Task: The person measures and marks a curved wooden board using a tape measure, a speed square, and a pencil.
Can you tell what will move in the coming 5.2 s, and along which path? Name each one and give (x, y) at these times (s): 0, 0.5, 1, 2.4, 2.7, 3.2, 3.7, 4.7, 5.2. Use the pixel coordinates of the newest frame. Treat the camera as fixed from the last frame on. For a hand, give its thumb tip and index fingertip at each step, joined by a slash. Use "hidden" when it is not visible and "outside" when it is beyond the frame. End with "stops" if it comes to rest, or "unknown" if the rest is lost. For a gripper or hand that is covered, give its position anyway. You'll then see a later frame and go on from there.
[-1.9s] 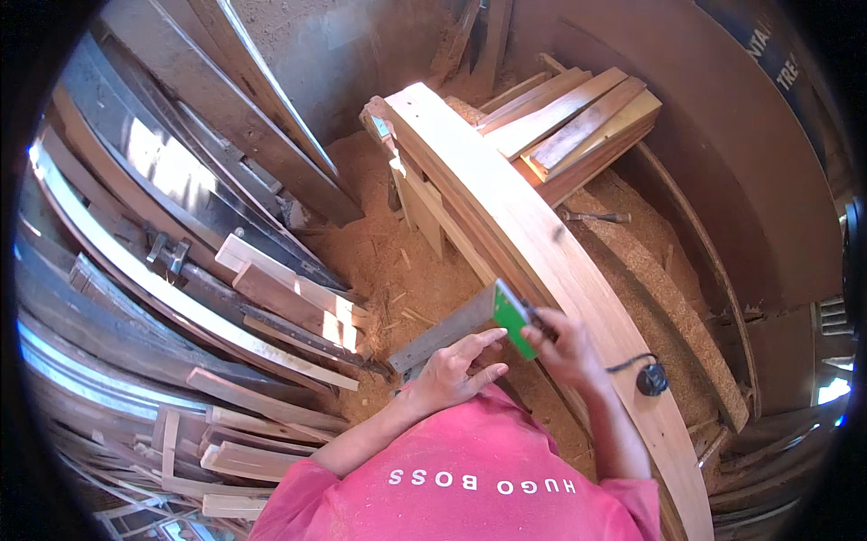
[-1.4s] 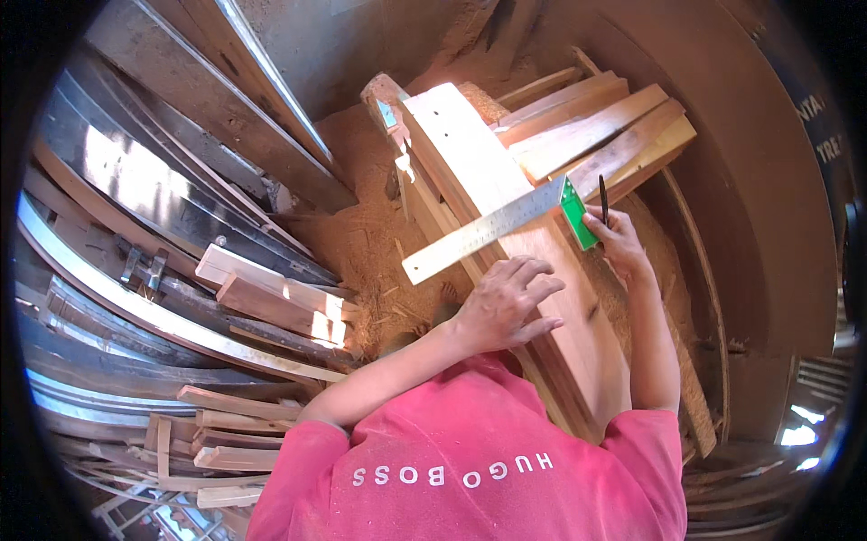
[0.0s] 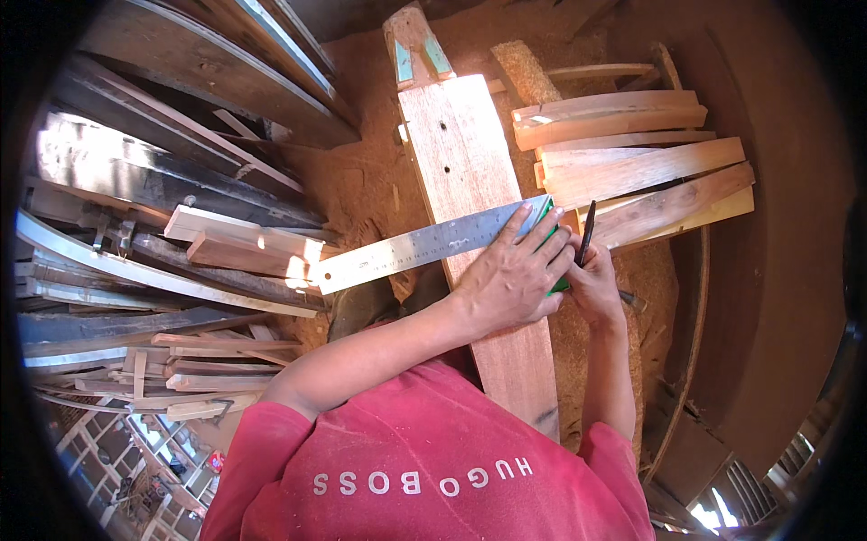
steel try square with green handle: (461, 235) (456, 237) (455, 240) (441, 245) (441, 246) (445, 242) (454, 240) (455, 228) (455, 227)
dark marking pen: (587, 233) (588, 234) (598, 235) (502, 180) (512, 183) (533, 175) (583, 222) stops
left hand: (561, 295)/(567, 245) (561, 295)/(567, 244) (561, 297)/(565, 248) (561, 302)/(562, 265) (560, 303)/(562, 268) (561, 298)/(569, 259) (563, 297)/(566, 250) (561, 288)/(564, 240) (560, 287)/(564, 239)
right hand: (553, 252)/(547, 239) (553, 252)/(546, 237) (581, 249)/(573, 233) (477, 194)/(479, 190) (487, 204)/(489, 195) (509, 188)/(511, 184) (579, 258)/(558, 229) (555, 249)/(549, 228) (553, 245)/(549, 230)

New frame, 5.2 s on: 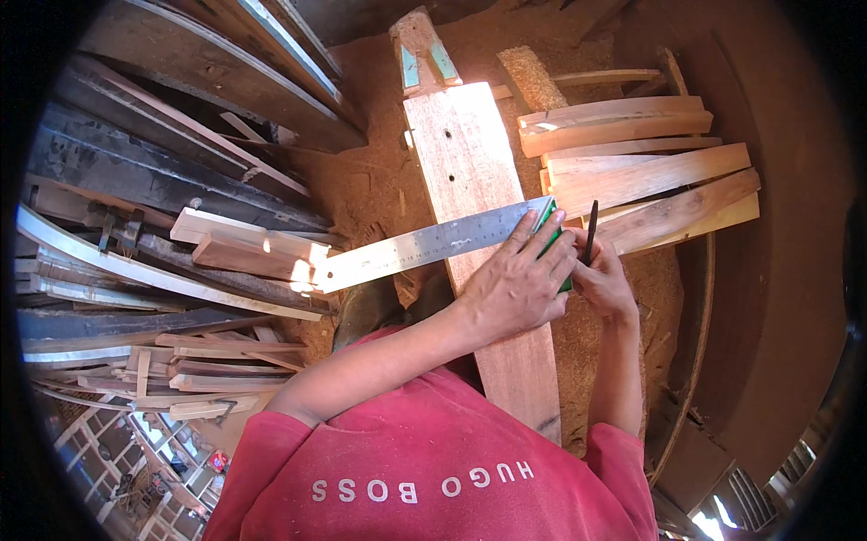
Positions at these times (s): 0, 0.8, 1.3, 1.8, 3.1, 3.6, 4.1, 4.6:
steel try square with green handle: (461, 235) (461, 237) (456, 235) (449, 239) (457, 228) (441, 162) (438, 170) (438, 172)
dark marking pen: (591, 233) (591, 234) (568, 172) (499, 190) (594, 221) (575, 171) (578, 176) (637, 149)
left hand: (564, 296)/(569, 248) (564, 297)/(569, 247) (562, 299)/(564, 260) (559, 309)/(560, 273) (564, 288)/(568, 238) (548, 227)/(551, 176) (553, 230)/(552, 177) (555, 232)/(553, 181)
right hand: (558, 254)/(554, 239) (557, 257)/(552, 235) (543, 175)/(535, 184) (472, 199)/(477, 194) (582, 244)/(561, 225) (542, 185)/(537, 184) (544, 188)/(535, 181) (610, 150)/(600, 144)

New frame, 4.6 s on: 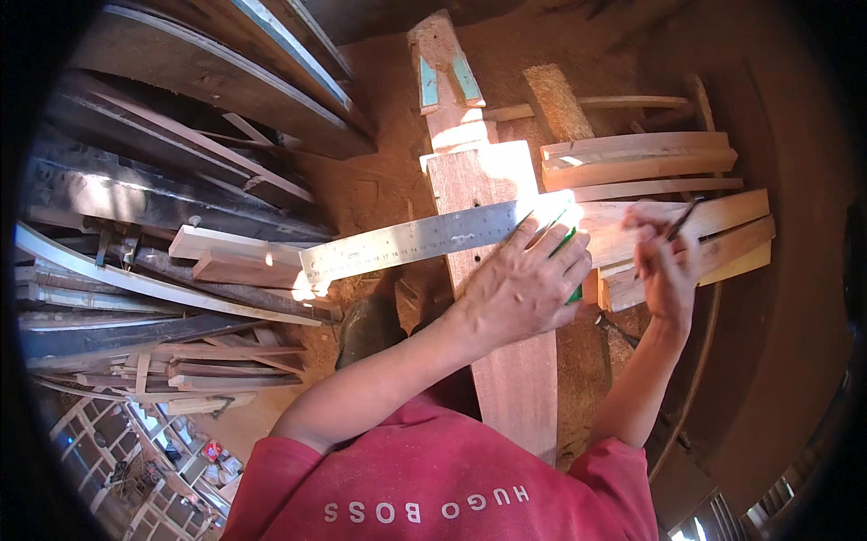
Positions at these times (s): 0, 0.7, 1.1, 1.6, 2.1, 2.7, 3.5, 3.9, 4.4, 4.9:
steel try square with green handle: (458, 230) (452, 231) (452, 230) (462, 228) (466, 248) (466, 244) (468, 245) (467, 245) (465, 244) (460, 246)
dark marking pen: (673, 230) (540, 173) (500, 166) (665, 165) (604, 272) (603, 266) (604, 265) (603, 265) (557, 183) (538, 191)
left hand: (574, 306)/(580, 253) (573, 308)/(576, 268) (569, 306)/(574, 263) (578, 304)/(578, 253) (572, 321)/(579, 273) (576, 317)/(578, 271) (576, 317)/(579, 269) (576, 318)/(579, 268) (574, 317)/(577, 272) (576, 320)/(581, 275)
right hand: (645, 226)/(635, 217) (513, 174)/(526, 177) (471, 174)/(479, 171) (639, 151)/(631, 166) (583, 293)/(567, 266) (569, 282)/(560, 260) (570, 282)/(561, 258) (574, 282)/(567, 257) (534, 177)/(533, 179) (510, 187)/(516, 187)

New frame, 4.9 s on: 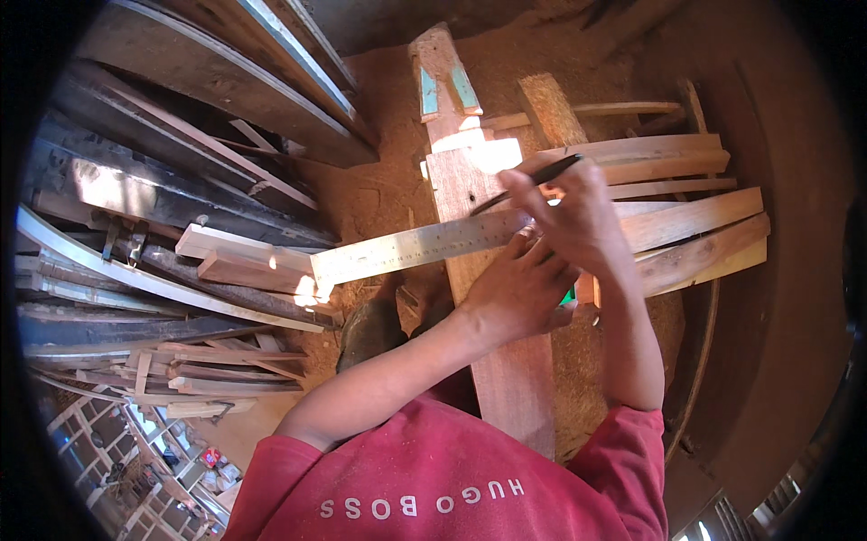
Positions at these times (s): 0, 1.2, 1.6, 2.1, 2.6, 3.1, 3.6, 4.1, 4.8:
steel try square with green handle: (458, 237) (459, 232) (505, 417) (524, 479) (545, 455) (533, 480) stops
dark marking pen: (528, 183) (594, 218) (600, 455) (425, 508) (355, 478) outside outside outside outside
left hand: (570, 309)/(573, 266) (568, 301)/(573, 256) (430, 397)/(442, 363) (459, 442)/(492, 441) (521, 439)/(557, 436) (541, 534)/(565, 529) (541, 527)/(565, 521) (545, 525)/(564, 516) (547, 523)/(565, 515)
right hand: (503, 178)/(509, 180) (581, 224)/(570, 226) (551, 459)/(560, 424) (426, 500)/(421, 493) (345, 466)/(341, 464) outside outside outside outside

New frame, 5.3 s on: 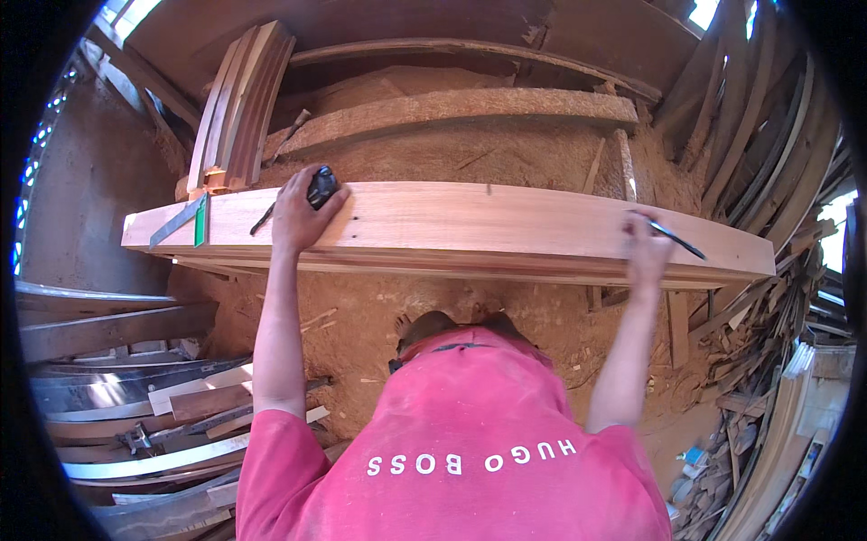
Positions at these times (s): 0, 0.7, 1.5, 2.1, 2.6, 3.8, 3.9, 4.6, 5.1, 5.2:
steel try square with green handle: (184, 218) (184, 218) (184, 218) (184, 225) (133, 225) (124, 226) stops
dark marking pen: (673, 238) (585, 219) (621, 221) (343, 156) (266, 192) hidden hidden (575, 251) (545, 212) (544, 213)
black tape measure with yellow blade: (321, 187) (325, 189) (254, 191) (199, 233) (136, 240) (187, 284) (190, 287) (273, 264) (285, 228) (286, 227)
left hand: (344, 192)/(319, 169) (352, 195)/(330, 168) (288, 184)/(257, 171) (214, 235)/(199, 228) (147, 239)/(138, 234) (196, 282)/(200, 276) (197, 285)/(200, 280) (146, 231)/(147, 228) stops
right hand: (633, 213)/(633, 212) (543, 214)/(547, 221) (589, 195)/(588, 195) (316, 152)/(319, 146) (252, 188)/(256, 200) (201, 293)/(196, 271) (202, 295)/(199, 274) (584, 273)/(586, 240) (551, 230)/(548, 199) (549, 230)/(546, 201)

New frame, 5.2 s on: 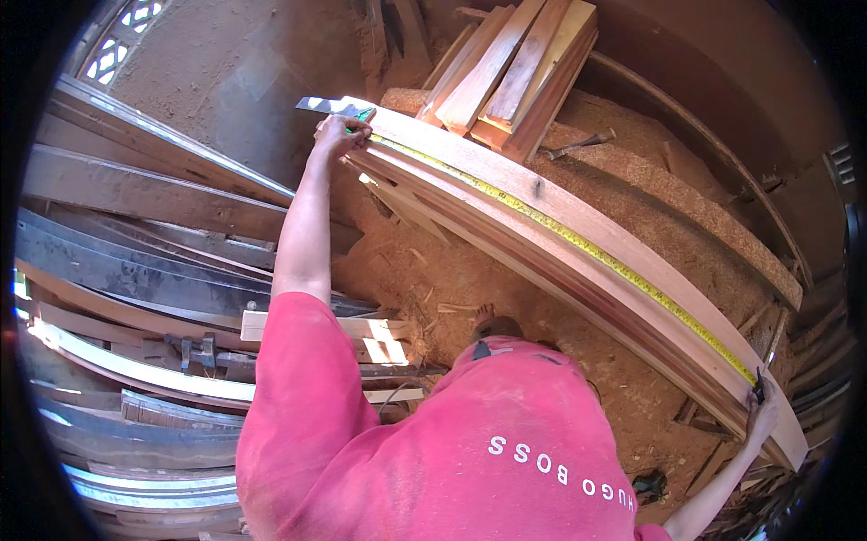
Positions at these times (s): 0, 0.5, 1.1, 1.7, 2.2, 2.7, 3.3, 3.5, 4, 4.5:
dark marking pen: (760, 384) (766, 381) (783, 385) (768, 368) (751, 379) (749, 378) (754, 377) (757, 366) (765, 369) (766, 365)
black tape measure with yellow blade: (757, 392) (760, 390) (775, 392) (774, 377) (758, 393) (750, 394) (750, 397) (758, 387) (751, 390) (743, 392)
left hand: (368, 132)/(368, 131) (364, 134)/(364, 130) (366, 133)/(366, 129) (355, 134)/(355, 137) (349, 124)/(350, 128) (347, 123)/(349, 127) (350, 127)/(350, 131) (345, 134)/(346, 131) (369, 136)/(367, 130) (376, 133)/(377, 129)
right hand: (756, 397)/(766, 378) (761, 397)/(770, 377) (776, 401)/(787, 382) (760, 393)/(772, 374) (747, 398)/(757, 383) (737, 382)/(753, 386) (735, 380)/(754, 389) (736, 378)/(753, 389) (746, 381)/(759, 390) (751, 379)/(763, 389)

